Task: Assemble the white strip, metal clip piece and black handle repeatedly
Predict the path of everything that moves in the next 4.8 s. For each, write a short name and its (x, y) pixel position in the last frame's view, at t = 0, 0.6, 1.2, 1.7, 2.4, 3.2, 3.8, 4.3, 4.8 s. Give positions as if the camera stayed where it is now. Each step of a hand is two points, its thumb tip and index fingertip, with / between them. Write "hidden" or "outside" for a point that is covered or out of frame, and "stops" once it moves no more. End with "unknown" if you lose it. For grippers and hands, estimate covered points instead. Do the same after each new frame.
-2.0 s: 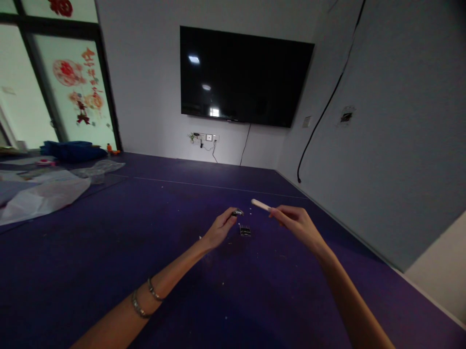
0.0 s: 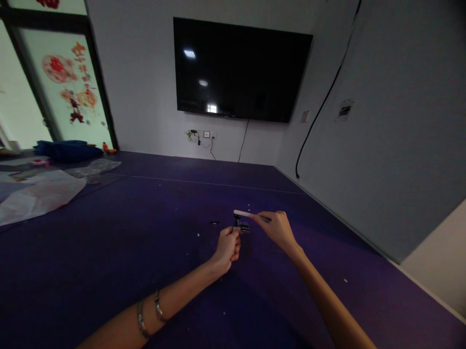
black and silver razor handle: (237, 224) (235, 227) (235, 227) (236, 228) (237, 228) (236, 225) (229, 202) stops
long white strip: (248, 215) (251, 218) (253, 218) (248, 222) (247, 219) (255, 215) (257, 210) (243, 240) (236, 246)
left hand: (242, 225)/(241, 233) (240, 228)/(239, 235) (240, 228)/(239, 235) (240, 231)/(240, 236) (241, 231)/(240, 238) (242, 226)/(240, 234) (234, 207)/(232, 213) stops
right hand: (252, 216)/(253, 221) (253, 218)/(255, 224) (254, 219)/(256, 227) (252, 223)/(253, 229) (251, 220)/(252, 226) (259, 217)/(258, 223) (259, 216)/(254, 217) (243, 226)/(245, 237) (238, 236)/(239, 237)

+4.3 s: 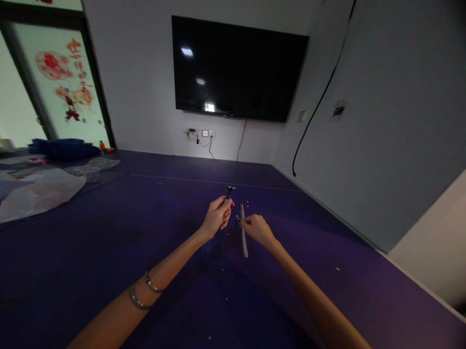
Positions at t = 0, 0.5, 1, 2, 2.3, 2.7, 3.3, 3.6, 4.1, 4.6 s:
black and silver razor handle: (229, 196) (229, 198) (230, 201) (232, 205) (232, 206) (232, 207) (234, 212) stops
long white strip: (243, 232) (235, 238) stops
small dark razor cartridge clip: hidden hidden hidden hidden (243, 219) (245, 213) (242, 202) (239, 203) stops
left hand: (233, 200)/(233, 206) (235, 201)/(234, 207) (235, 205)/(234, 210) (237, 209)/(235, 215) (237, 211)/(235, 217) (236, 212)/(235, 217) (237, 217)/(236, 217) (239, 219)/(236, 217) stops
right hand: (243, 220)/(245, 231) (237, 230)/(238, 231) (248, 218)/(247, 220) (245, 222)/(243, 222) (248, 219)/(245, 219) (252, 216)/(244, 214) (248, 204)/(243, 196) (246, 204)/(240, 195) stops

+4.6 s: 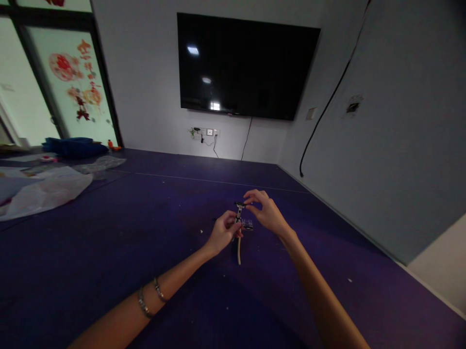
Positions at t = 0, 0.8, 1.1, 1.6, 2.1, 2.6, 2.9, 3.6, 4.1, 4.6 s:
black and silver razor handle: (238, 216) (237, 213) (229, 208) (230, 206) (232, 232) (231, 233) stops
small dark razor cartridge clip: (240, 205) (240, 200) (231, 189) (230, 185) (235, 220) (232, 222) (232, 221) (232, 221) hidden hidden
small dark razor cartridge clip: hidden hidden hidden hidden (219, 220) (219, 220) (219, 220) (229, 214) (237, 216) (249, 214)
left hand: (244, 223)/(239, 220) (241, 217)/(237, 214) (231, 203)/(232, 204) (229, 199)/(233, 200) (213, 218)/(212, 213) (214, 221)/(214, 217) (212, 220)/(214, 219) (224, 214)/(227, 213) (231, 217)/(234, 216) (237, 225)/(237, 211)
right hand: (249, 205)/(244, 198) (251, 201)/(248, 190) (245, 207)/(243, 214) (231, 210)/(232, 219) (232, 232)/(236, 235) (230, 234)/(235, 237) (240, 222)/(242, 227) (245, 212)/(241, 211) (241, 216)/(239, 215) (255, 216)/(253, 215)

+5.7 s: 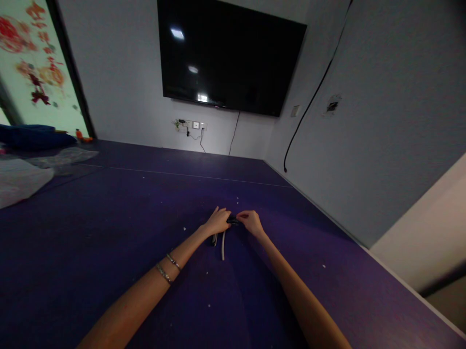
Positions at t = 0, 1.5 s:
right hand: (238, 217)/(236, 217) (249, 217)/(247, 213)

